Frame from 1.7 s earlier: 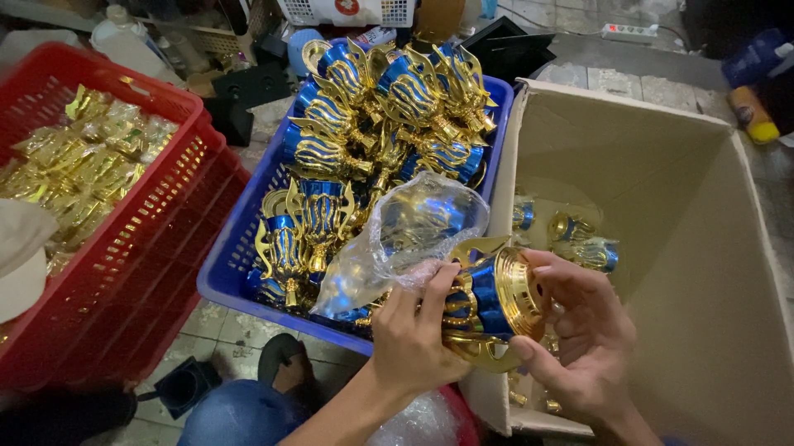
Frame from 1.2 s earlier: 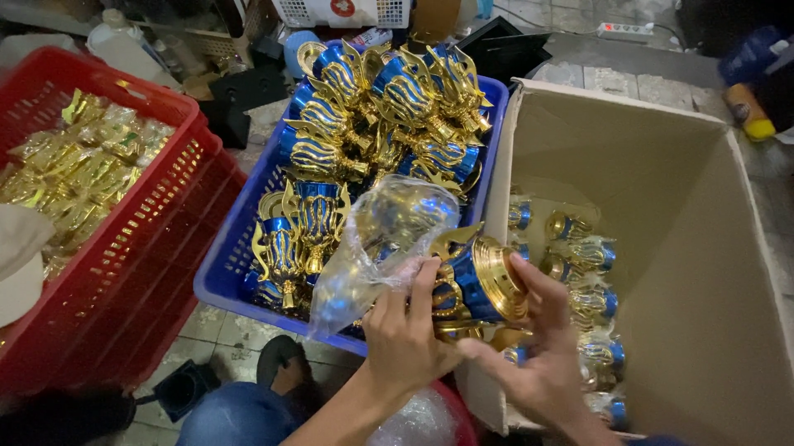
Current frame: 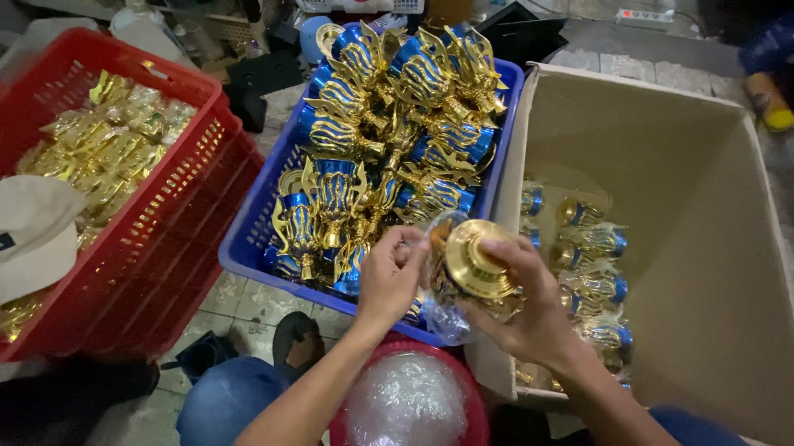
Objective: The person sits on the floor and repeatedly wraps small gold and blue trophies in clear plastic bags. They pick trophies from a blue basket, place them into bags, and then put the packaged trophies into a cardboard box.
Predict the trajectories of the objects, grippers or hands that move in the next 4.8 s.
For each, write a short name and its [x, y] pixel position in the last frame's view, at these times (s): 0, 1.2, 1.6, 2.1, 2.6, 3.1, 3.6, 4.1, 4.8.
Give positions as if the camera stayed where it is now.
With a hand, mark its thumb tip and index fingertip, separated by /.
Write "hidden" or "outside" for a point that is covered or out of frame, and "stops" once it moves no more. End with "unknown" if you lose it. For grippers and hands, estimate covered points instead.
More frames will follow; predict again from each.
gold and blue trophy: [474, 270] [472, 258] [472, 258] [468, 254] [454, 296] [424, 291] [396, 290] [407, 276] [426, 290]
clear plastic bag: [447, 282] [479, 266] [482, 269] [491, 265] [459, 296] [430, 289] [421, 293] [418, 272] [431, 286]
left hand: [424, 245]/[423, 240] [499, 327]/[495, 339] [525, 342]/[515, 346] [527, 331]/[524, 334] [424, 244]/[426, 252] [364, 237]/[378, 236] [378, 236]/[391, 236] [387, 233]/[403, 228] [380, 243]/[381, 241]
right hand: [462, 305]/[489, 245] [475, 279]/[491, 242] [454, 283]/[487, 235] [482, 267]/[484, 224] [495, 301]/[488, 280] [502, 300]/[514, 301] [495, 290]/[502, 312] [471, 244]/[468, 236] [498, 271]/[500, 265]

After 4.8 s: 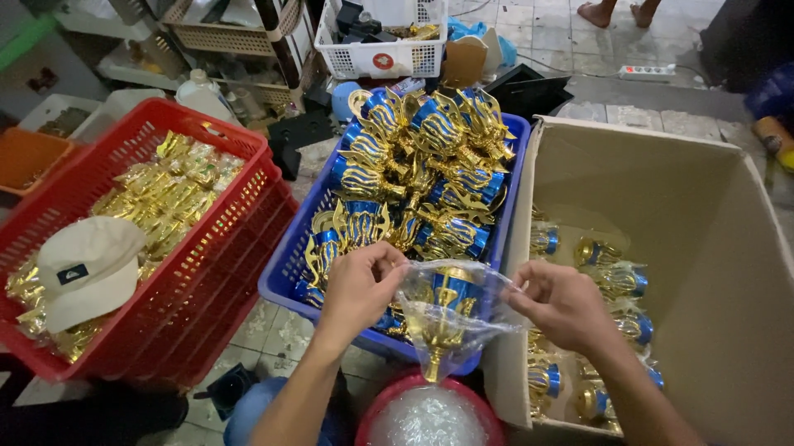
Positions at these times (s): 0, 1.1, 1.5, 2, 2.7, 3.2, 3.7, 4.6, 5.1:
gold and blue trophy: [444, 316] [454, 320] [464, 324] [453, 323] [501, 326] [489, 343] [495, 352] [479, 361] [464, 367]
clear plastic bag: [449, 312] [454, 320] [462, 324] [457, 319] [498, 326] [495, 337] [500, 344] [479, 352] [465, 355]
left hand: [402, 272]/[404, 270] [382, 285]/[398, 292] [397, 309]/[388, 311] [410, 290]/[399, 293] [419, 285]/[423, 287] [449, 278]/[460, 296] [462, 272]/[473, 285] [487, 293]/[495, 289] [449, 277]/[476, 265]
right hand: [511, 300]/[513, 295] [546, 304]/[527, 304] [527, 321]/[544, 315] [544, 302]/[542, 276] [595, 246]/[575, 260] [544, 266]/[523, 278] [558, 268]/[530, 285] [474, 325]/[493, 310] [482, 311]/[456, 311]

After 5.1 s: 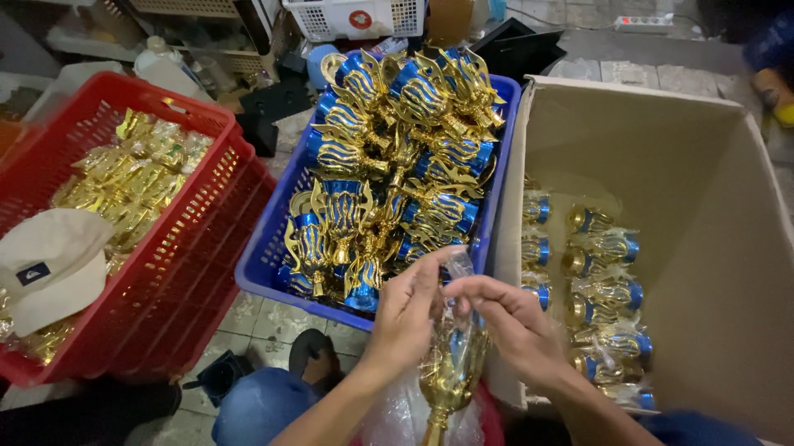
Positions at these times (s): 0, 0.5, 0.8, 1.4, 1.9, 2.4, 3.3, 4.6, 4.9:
gold and blue trophy: [453, 359] [448, 314] [451, 371] [471, 346] [470, 319] [468, 315] [458, 319] [460, 280] [471, 327]
clear plastic bag: [454, 347] [448, 314] [451, 365] [472, 337] [470, 309] [468, 305] [460, 311] [460, 280] [471, 321]
left hand: [434, 266]/[463, 249] [475, 321]/[500, 274] [455, 308]/[476, 288] [468, 316]/[470, 322] [455, 294]/[468, 305] [459, 312]/[452, 302] [455, 301]/[458, 292] [416, 264]/[419, 274] [440, 287]/[456, 295]
right hand: [471, 299]/[444, 299] [433, 347]/[414, 341] [450, 341]/[439, 357] [474, 311]/[463, 317] [473, 310]/[472, 287] [466, 317]/[453, 292] [472, 300]/[473, 308] [512, 284]/[509, 294] [523, 284]/[514, 305]

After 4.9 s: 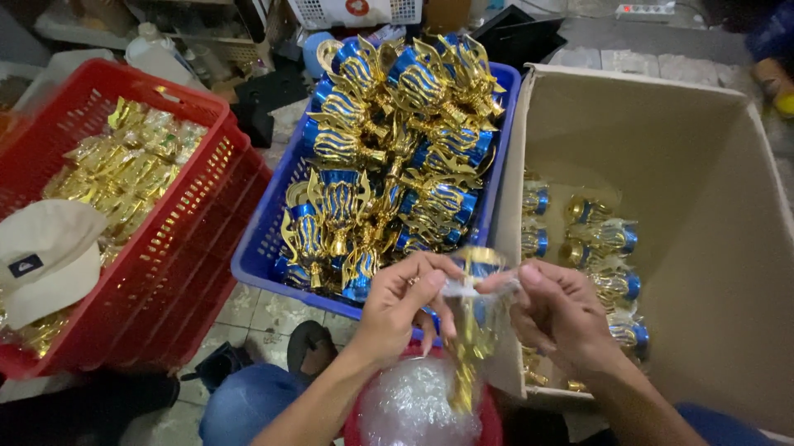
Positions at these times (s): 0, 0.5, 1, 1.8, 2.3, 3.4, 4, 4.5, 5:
gold and blue trophy: [473, 320] [486, 324] [456, 321] [467, 320] [466, 324] [485, 288] [477, 288] [475, 307] [477, 297]
clear plastic bag: [473, 313] [486, 320] [457, 315] [467, 320] [468, 322] [482, 281] [475, 283] [475, 302] [477, 294]
left hand: [441, 279]/[457, 287] [461, 318]/[451, 341] [447, 291]/[437, 309] [486, 318]/[477, 322] [475, 303]/[480, 298] [472, 279]/[475, 284] [478, 288]/[475, 291] [474, 283]/[475, 283] [474, 279]/[473, 286]
right hand: [525, 276]/[516, 297] [535, 284]/[523, 314] [480, 321]/[473, 315] [464, 316]/[468, 310] [486, 293]/[483, 314] [478, 297]/[479, 285] [485, 290]/[477, 270] [482, 292]/[471, 267] [483, 288]/[473, 282]

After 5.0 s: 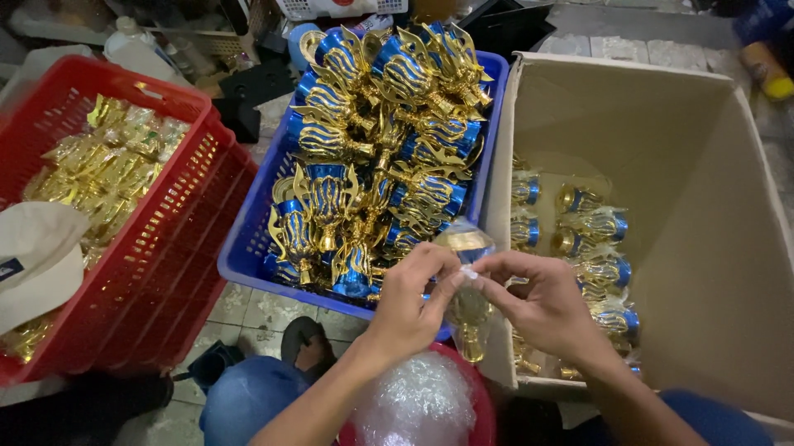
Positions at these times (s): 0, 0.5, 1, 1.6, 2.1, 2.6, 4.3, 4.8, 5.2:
gold and blue trophy: [466, 287] [458, 318] [440, 306] [455, 278] [506, 277] [574, 258] [425, 360] [455, 336] [451, 319]
clear plastic bag: [466, 284] [460, 309] [441, 300] [455, 274] [495, 275] [564, 254] [425, 357] [455, 332] [452, 318]
left hand: [463, 269]/[462, 276] [461, 278]/[462, 280] [456, 275]/[458, 279] [422, 243]/[421, 254] [379, 240]/[392, 247] [476, 303]/[458, 254] unknown
right hand: [472, 278]/[462, 272] [468, 299]/[481, 266] [466, 290]/[483, 268] [480, 288]/[500, 310] [483, 305]/[479, 212] [478, 289]/[520, 195] [419, 383]/[409, 361] [417, 376]/[410, 357] [424, 394]/[433, 383]

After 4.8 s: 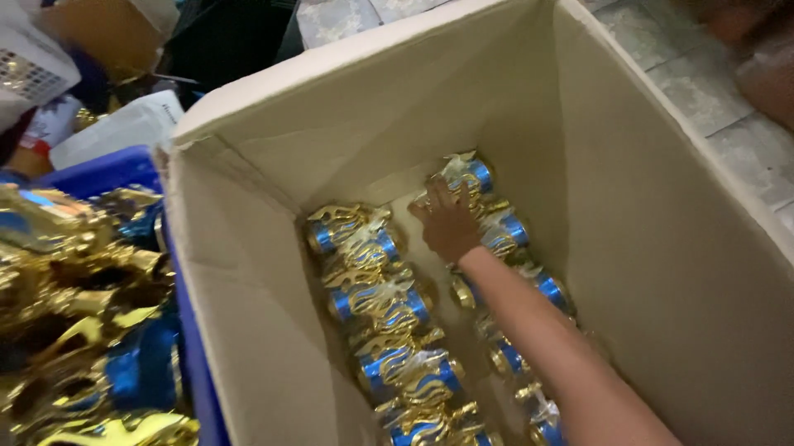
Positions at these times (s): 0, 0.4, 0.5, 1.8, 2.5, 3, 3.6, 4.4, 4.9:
gold and blue trophy: [462, 181] outside stops
clear plastic bag: [460, 177] outside stops
clear plastic bag: hidden hidden hidden hidden [471, 206] [497, 133] [569, 40] [469, 61] [470, 68]
right hand: [427, 224]/[416, 207] [437, 237]/[445, 225] [453, 200]/[457, 205] [452, 252]/[450, 224] [518, 188]/[516, 188] outside outside [563, 28]/[548, 91] [499, 114]/[476, 102]

